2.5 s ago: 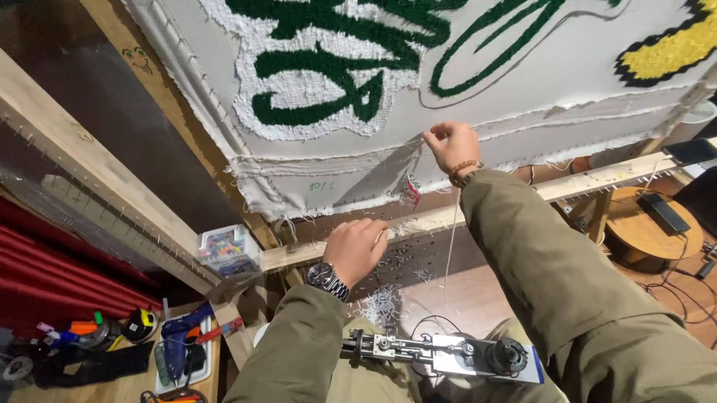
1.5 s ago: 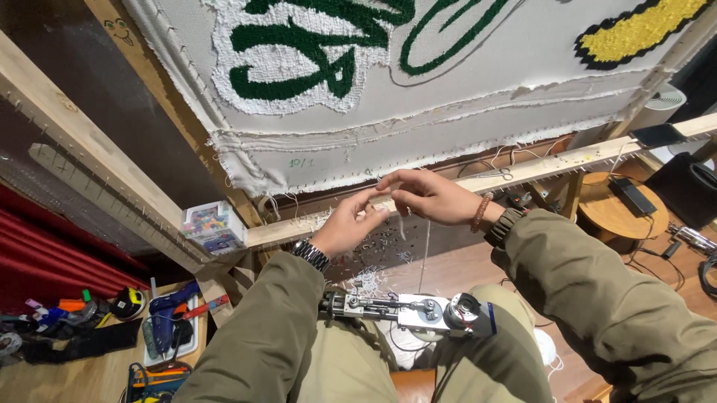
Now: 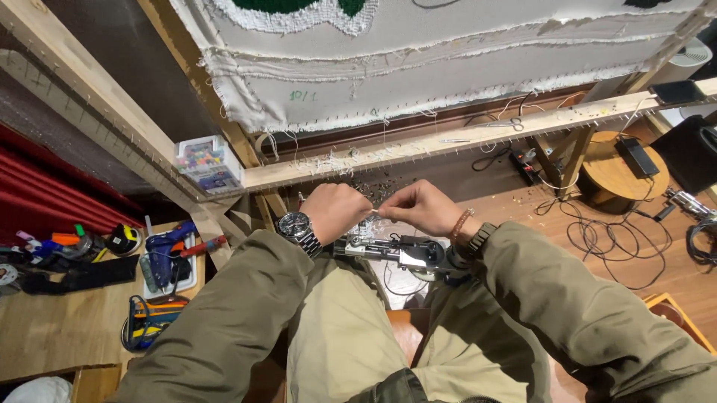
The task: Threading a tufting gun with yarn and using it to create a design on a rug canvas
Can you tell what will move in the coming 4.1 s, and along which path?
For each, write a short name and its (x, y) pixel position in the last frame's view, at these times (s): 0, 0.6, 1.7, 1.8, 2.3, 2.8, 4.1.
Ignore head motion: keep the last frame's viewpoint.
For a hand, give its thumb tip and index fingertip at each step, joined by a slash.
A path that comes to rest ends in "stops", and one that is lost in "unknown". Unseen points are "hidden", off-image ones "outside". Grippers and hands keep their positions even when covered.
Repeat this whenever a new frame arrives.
white yarn strand: (375, 212) (364, 221) (374, 213) (374, 213) (376, 218) (371, 218) (328, 188)
left hand: (364, 207)/(360, 215) (353, 227)/(354, 218) (370, 211)/(369, 216) (366, 210)/(364, 216) (345, 211)/(350, 212) (347, 225)/(351, 219) (295, 232)/(288, 229)
right hand: (381, 213)/(378, 214) (368, 225)/(368, 230) (380, 213)/(378, 212) (379, 213)/(377, 212) (383, 221)/(382, 224) (375, 220)/(375, 224) (318, 199)/(324, 192)

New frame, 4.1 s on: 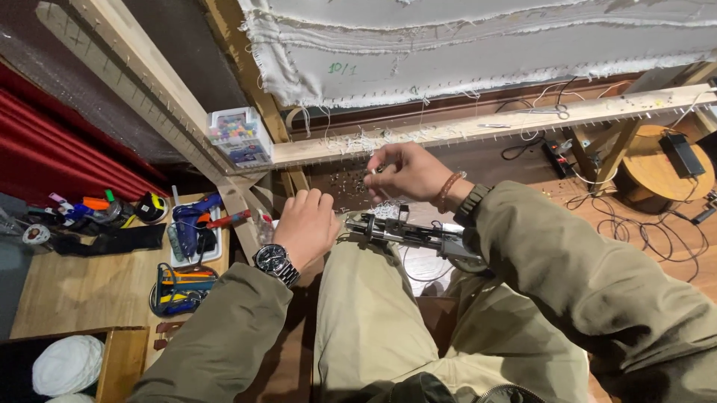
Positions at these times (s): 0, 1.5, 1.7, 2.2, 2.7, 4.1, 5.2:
white yarn strand: (373, 172) (357, 188) (349, 205) (354, 215) (379, 197) (366, 210) (347, 226)
left hand: (331, 216)/(324, 212) (341, 229)/(348, 221) (342, 236)/(349, 222) (345, 230)/(349, 211) (368, 211)/(374, 203) (361, 216)/(365, 208) (335, 234)/(342, 228)
right hand: (363, 184)/(368, 177) (354, 194)/(359, 184) (344, 209)/(352, 202) (358, 218)/(360, 220) (388, 199)/(376, 195) (374, 209)/(367, 210) (360, 224)/(357, 226)

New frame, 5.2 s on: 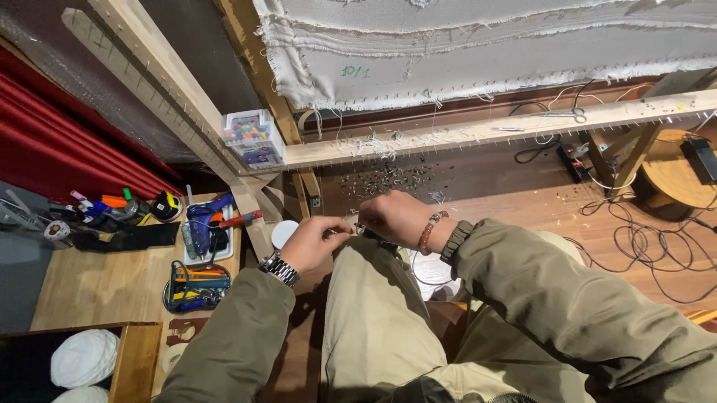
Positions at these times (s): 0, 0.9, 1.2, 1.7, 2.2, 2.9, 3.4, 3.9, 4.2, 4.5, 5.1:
silver and blue tufting gun: (392, 242) (392, 242) (392, 242) (392, 242) (392, 242) (466, 231) (473, 231) (526, 202) (611, 77) outside outside
white yarn strand: (356, 227) (349, 210) hidden hidden hidden (449, 226) (445, 210) (442, 194) (475, 163) (476, 119) (557, 50)
wire threader with red tassel: hidden (310, 209) (332, 229) (336, 224) (351, 212) (444, 82) (452, 73) stops
left hand: (344, 235)/(351, 229) (304, 216)/(309, 208) (341, 199)/(346, 186) (346, 201)/(351, 190) (343, 186)/(348, 178) (376, 264)/(377, 226) (387, 251)/(390, 233) (402, 208)/(402, 203) (406, 125)/(411, 119) (425, 74)/(427, 74) (550, 55)/(540, 39)
right hand: (370, 225)/(366, 227) (357, 209)/(353, 196) (349, 176)/(348, 176) (358, 175)/(353, 175) (378, 128)/(371, 127) (487, 14)/(478, 14) (515, 205)/(489, 198) (536, 257)/(536, 229) (585, 178)/(583, 142) (587, 140)/(572, 149) unknown

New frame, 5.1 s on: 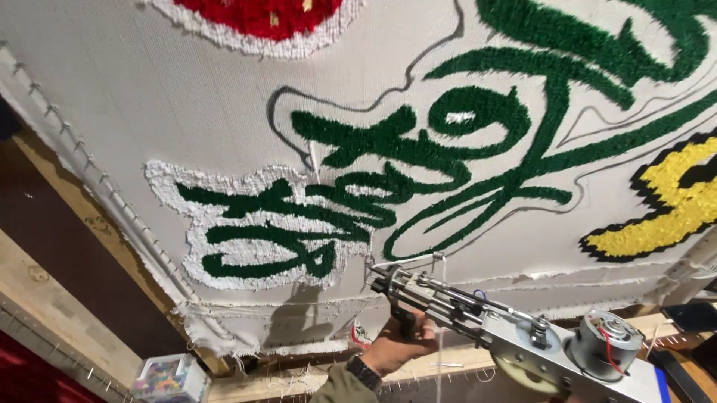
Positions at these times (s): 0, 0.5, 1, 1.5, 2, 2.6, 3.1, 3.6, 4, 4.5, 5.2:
silver and blue tufting gun: (521, 341) (519, 367) (478, 393) (472, 371) (501, 363) (488, 342) (467, 317) (450, 313) (441, 309) (419, 293) (412, 284)
white yarn strand: (441, 341) (428, 378) outside outside outside (386, 394) (377, 369) (373, 362) (375, 360) (371, 345) (379, 335)
left hand: (436, 346)/(426, 328) (440, 348)/(435, 348) (408, 361)/(417, 377) (394, 364)/(409, 374) (409, 343)/(425, 353) (410, 311)/(413, 300) (399, 294)/(404, 289) (396, 286)/(397, 288) (398, 284)/(398, 285) (386, 268)/(391, 265) (391, 262)/(392, 254)

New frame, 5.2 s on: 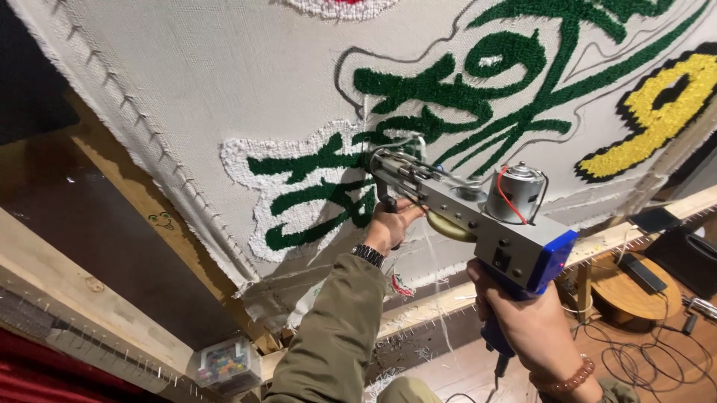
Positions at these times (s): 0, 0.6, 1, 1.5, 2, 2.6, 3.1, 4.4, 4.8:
silver and blue tufting gun: (470, 213) (479, 210) (519, 224) (552, 235) (521, 231) (514, 225) (493, 220) (481, 218) (492, 221)
white yarn strand: (434, 266) (426, 261) (438, 277) (461, 288) (443, 289) (441, 283) (432, 278) (428, 271) (447, 272)
left hand: (425, 207)/(421, 201) (427, 204)/(429, 206) (444, 233)/(442, 230) (473, 238)/(475, 243) (455, 237)/(461, 242) (454, 228)/(451, 236) (442, 219)/(438, 222) (426, 214)/(433, 204) (439, 211)/(439, 214)
right hand: (477, 283)/(472, 276) (478, 276)/(480, 270) (526, 291)/(537, 301) (562, 300)/(568, 313) (533, 294)/(545, 306) (519, 288)/(535, 305) (494, 284)/(505, 292) (479, 286)/(477, 281) (491, 288)/(502, 303)

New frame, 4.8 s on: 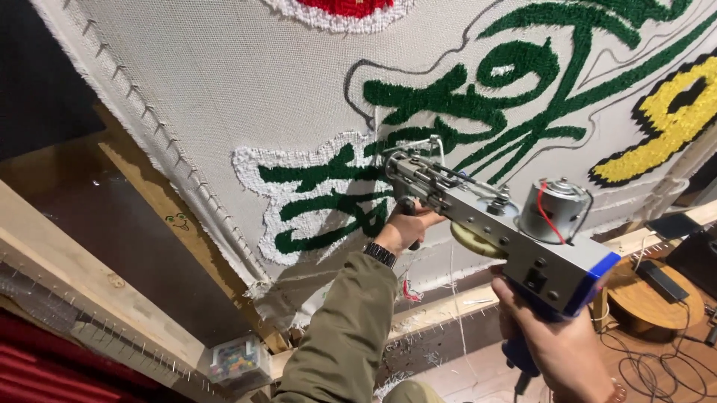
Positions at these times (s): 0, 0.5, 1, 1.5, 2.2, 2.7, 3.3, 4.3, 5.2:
silver and blue tufting gun: (499, 224) (551, 241) (573, 248) (562, 248) (564, 250) (557, 251) (536, 252) (518, 236) (486, 225)
white yarn strand: (453, 274) (460, 281) (475, 289) (478, 288) (478, 290) (480, 291) (459, 299) (454, 293) (442, 281)
left hand: (446, 214)/(447, 217) (474, 227)/(478, 233) (447, 243)/(429, 217) (381, 162)/(375, 162) (376, 175)/(376, 174) (388, 194)/(394, 195) (464, 240)/(454, 246) (460, 233)/(452, 240) (440, 216)/(436, 225)
right hand: (495, 290)/(507, 306) (559, 304)/(575, 320) (582, 311)/(589, 318) (574, 309)/(575, 311) (579, 311)/(583, 315) (573, 314)/(581, 316) (549, 314)/(554, 316) (530, 295)/(547, 324) (485, 285)/(488, 291)

